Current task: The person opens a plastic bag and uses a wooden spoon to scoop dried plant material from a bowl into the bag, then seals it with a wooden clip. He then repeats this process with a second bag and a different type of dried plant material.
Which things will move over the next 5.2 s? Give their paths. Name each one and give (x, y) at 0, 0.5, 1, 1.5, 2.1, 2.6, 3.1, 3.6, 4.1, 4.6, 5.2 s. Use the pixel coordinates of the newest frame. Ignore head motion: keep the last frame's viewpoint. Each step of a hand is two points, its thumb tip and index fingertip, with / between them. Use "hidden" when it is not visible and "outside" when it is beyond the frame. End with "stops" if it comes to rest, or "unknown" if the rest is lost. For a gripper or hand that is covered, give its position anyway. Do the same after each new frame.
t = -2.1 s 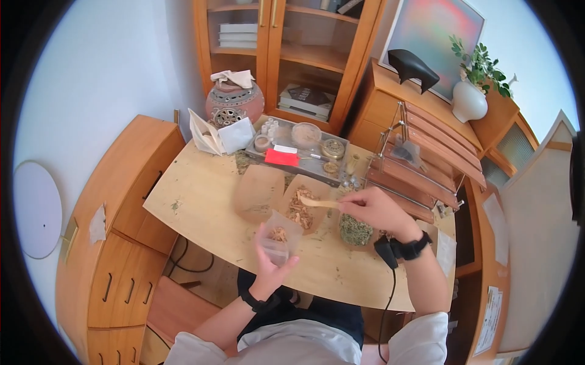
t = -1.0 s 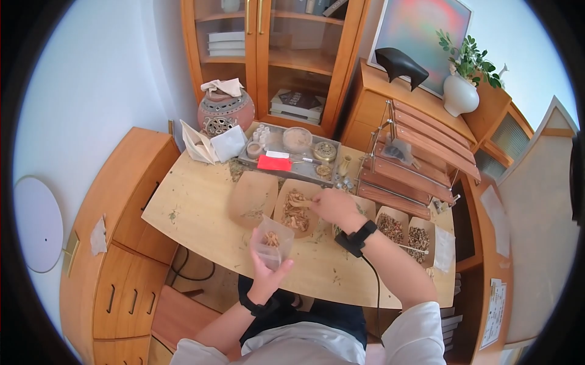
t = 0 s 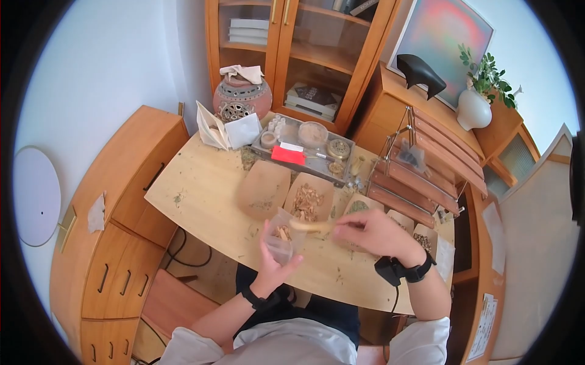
wooden tongs: (315, 225) (326, 217) (333, 208) (312, 227) (315, 219) (327, 210) (318, 216) (306, 218) (327, 203) (328, 217) (315, 225)
right hand: (341, 229)/(338, 226) (339, 220)/(341, 220) (345, 213)/(346, 208) (337, 229)/(335, 226) (327, 222)/(330, 224) (340, 215)/(338, 216) (330, 221)/(333, 219) (322, 219)/(323, 220) (347, 216)/(345, 212) (343, 228)/(345, 225) (326, 228)/(330, 229)

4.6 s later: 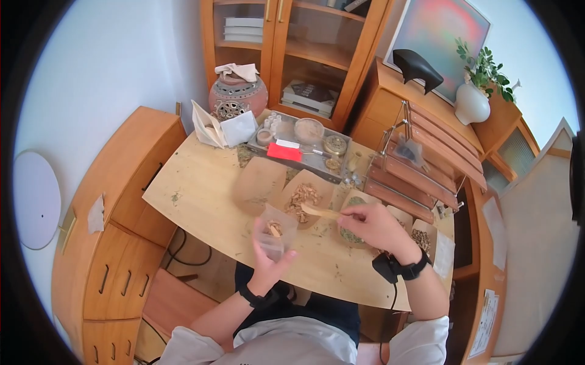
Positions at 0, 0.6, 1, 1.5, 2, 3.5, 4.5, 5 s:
translucent bag of wood chips: (276, 233) (274, 233) (277, 232) (280, 234) (282, 234) (357, 281) (356, 295) (361, 301)
wooden tongs: (324, 213) (310, 221) (327, 204) (316, 208) (315, 203) (320, 210) stops
left hand: (295, 253)/(261, 219) (294, 253)/(260, 220) (296, 253)/(260, 219) (298, 254)/(262, 219) (299, 257)/(263, 221) (343, 281)/(343, 275) (347, 284)/(348, 281) (349, 292)/(348, 293)
right hand: (339, 224)/(341, 220) (322, 224)/(326, 226) (346, 215)/(344, 211) (339, 223)/(337, 218) (325, 224)/(329, 199) (380, 286)/(382, 284) (379, 290)/(382, 281) (381, 295)/(378, 292)

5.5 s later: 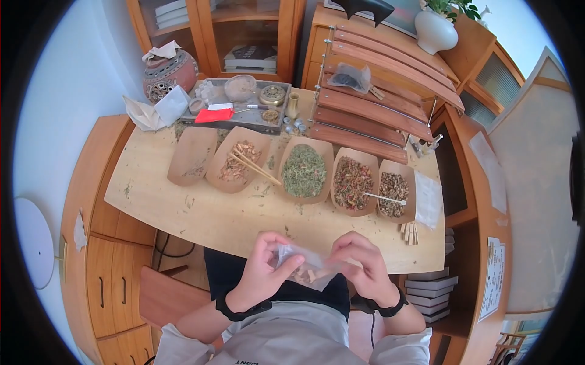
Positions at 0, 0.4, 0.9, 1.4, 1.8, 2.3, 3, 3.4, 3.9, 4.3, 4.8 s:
translucent bag of wood chips: (306, 267) (310, 280) (315, 270) (315, 261) (318, 262) (302, 255) (297, 251) (302, 256) (304, 257) (304, 246) (406, 99)
wooden clip: hidden hidden hidden hidden hidden (414, 234) (358, 251) (332, 257) (340, 256) (337, 237) (364, 152)
left hand: (300, 261)/(287, 241) (293, 266)/(293, 256) (299, 261)/(295, 242) (313, 266)/(312, 248) (318, 265)/(315, 249) (304, 253)/(298, 240) (307, 252)/(291, 229) (312, 261)/(295, 239) (312, 261)/(295, 237) (299, 245)/(301, 228) (269, 240)/(260, 228)
right hand: (332, 268)/(330, 258) (326, 278)/(326, 272) (331, 272)/(330, 266) (332, 266)/(333, 261) (343, 271)/(346, 263) (419, 242)/(423, 238) (373, 261)/(370, 247) (356, 265)/(348, 253) (344, 268)/(341, 247) (335, 259)/(330, 249) (419, 108)/(409, 111)

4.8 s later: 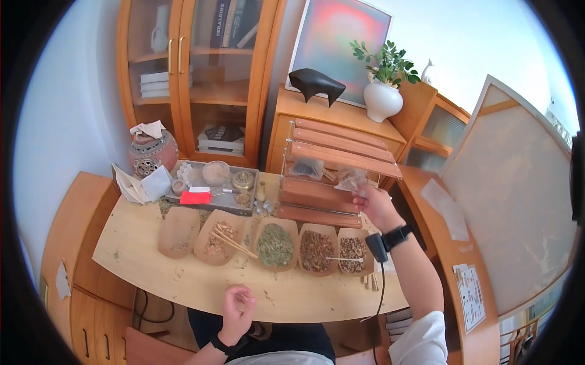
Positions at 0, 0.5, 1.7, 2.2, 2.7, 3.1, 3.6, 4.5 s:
wooden clip: (321, 226) (330, 175) stops
empty translucent bag: (386, 252) (386, 252) (386, 252) (386, 252) (386, 252) (386, 252) (391, 248) (326, 267)
left hand: (254, 301)/(246, 292) (257, 303)/(249, 295) (234, 282)/(224, 270) (249, 292)/(243, 284) (253, 293)/(249, 289) (253, 292)/(249, 288) (255, 292)/(251, 288) (274, 305)/(269, 299)
right hand: (363, 184)/(356, 187) (350, 191)/(363, 182) (358, 306)/(356, 302) (360, 309)/(358, 304) (400, 271)/(402, 267) (400, 260)/(402, 263) (407, 254)/(406, 259) (348, 285)/(350, 283)

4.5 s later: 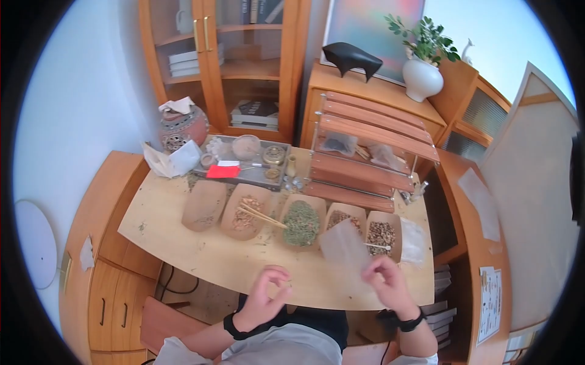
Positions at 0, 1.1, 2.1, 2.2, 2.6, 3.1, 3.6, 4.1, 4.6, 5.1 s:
wooden tongs: (262, 215) (262, 215) (262, 215) (262, 215) (262, 215) (262, 215) (262, 215) (254, 211) (263, 201) (323, 228)
empty translucent bag: (347, 253) (299, 276) (307, 282) (306, 285) (296, 314) (291, 310) (268, 297) (233, 254) (239, 249) (259, 250)
left hand: (288, 287)/(283, 280) (301, 304)/(299, 300) (301, 312)/(294, 307) (301, 318)/(294, 311) (289, 275)/(298, 269) (283, 292)/(308, 301) (263, 278)/(290, 287) (210, 254)/(228, 249) (218, 250)/(234, 240) (240, 248)/(256, 240)
right hand: (367, 275)/(370, 273) (319, 287)/(319, 279) (326, 278)/(323, 273) (326, 276)/(323, 271) (312, 295)/(304, 292) (297, 292)/(284, 288) (275, 289)/(254, 274) (266, 219)/(268, 211) (276, 207)/(281, 203) (330, 234)/(337, 231)

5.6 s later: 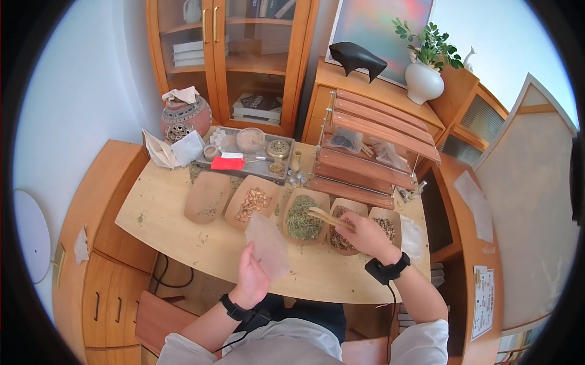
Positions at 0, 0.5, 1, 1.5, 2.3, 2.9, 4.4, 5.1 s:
wooden tongs: (329, 218) (327, 221) (316, 222) (330, 214) (338, 244) (343, 264) stops
empty translucent bag: (267, 245) (268, 249) (269, 247) (273, 233) (288, 178) (278, 186) (283, 193) (283, 192)
small long-handled metal spoon: (374, 240) (374, 240) (374, 240) (374, 240) (374, 240) (374, 240) (337, 211) (331, 213)
left hand: (250, 243)/(265, 235) (250, 249)/(262, 242) (251, 248)/(262, 239) (259, 234)/(268, 226) (274, 172)/(287, 172) (263, 179)/(276, 177) (269, 185)/(280, 183) (269, 185)/(281, 182)
right hand: (340, 227)/(344, 227) (336, 228)/(342, 228) (326, 227)/(331, 227) (341, 223)/(342, 223) (368, 274)/(371, 270) (379, 257)/(382, 254) (350, 209)/(345, 213) (340, 210)/(335, 216)

